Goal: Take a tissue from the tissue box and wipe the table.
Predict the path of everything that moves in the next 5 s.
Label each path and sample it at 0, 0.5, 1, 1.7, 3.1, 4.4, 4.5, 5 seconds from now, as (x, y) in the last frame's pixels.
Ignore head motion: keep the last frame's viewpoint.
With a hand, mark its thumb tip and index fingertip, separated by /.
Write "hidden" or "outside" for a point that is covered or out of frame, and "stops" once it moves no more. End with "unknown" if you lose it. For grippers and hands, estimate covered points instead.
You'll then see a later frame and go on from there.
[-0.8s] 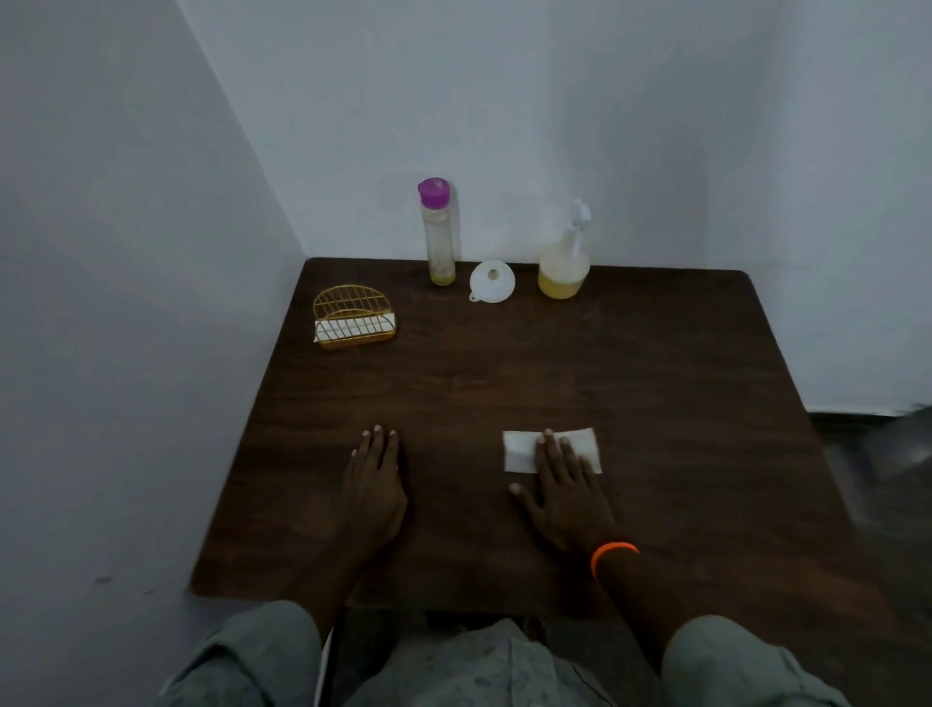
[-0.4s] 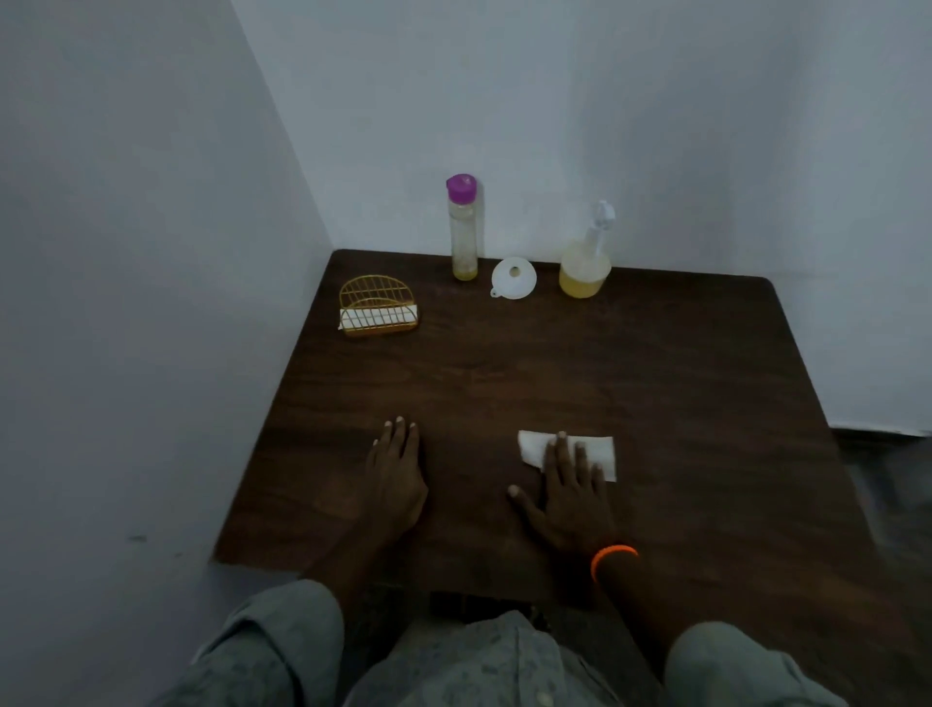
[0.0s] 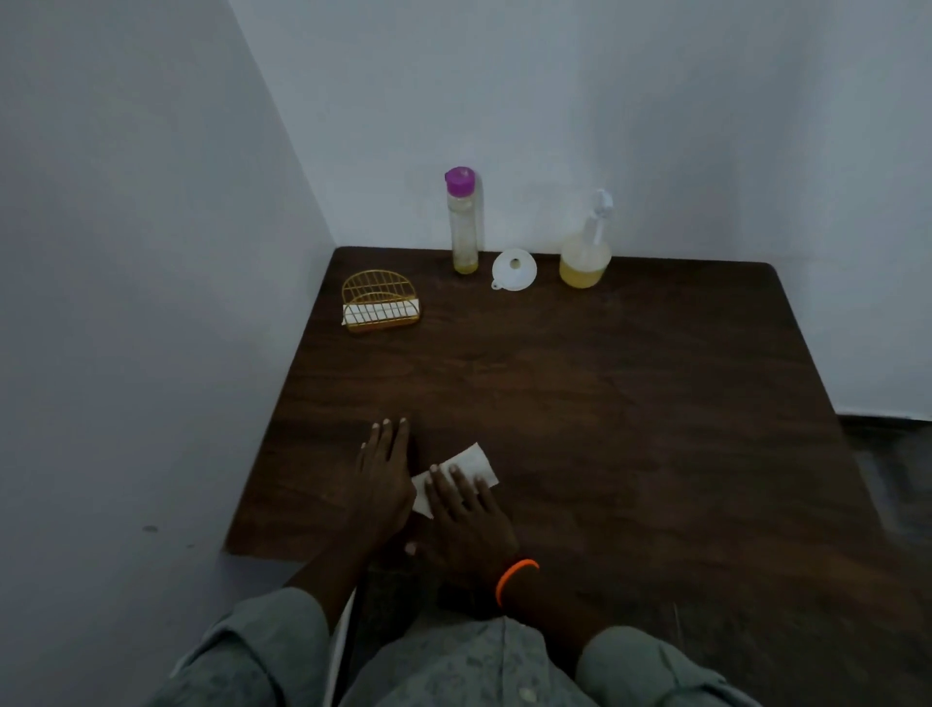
white tissue: (454, 480) (626, 490) (468, 502) (620, 533) (536, 548) (706, 491) (750, 483) (894, 427)
left hand: (415, 465)/(400, 428) (424, 471)/(423, 441) (421, 488)/(412, 456) (448, 514)/(453, 473) (514, 582)/(510, 570) (679, 465)/(682, 450) (725, 459)/(727, 444) (872, 401)/(868, 399)
right hand: (411, 543)/(434, 496) (581, 524)/(617, 472) (415, 568)/(447, 519) (563, 564)/(612, 512) (547, 594)/(552, 561) (746, 512)/(738, 504) (793, 503)/(784, 495) (925, 445)/(922, 440)

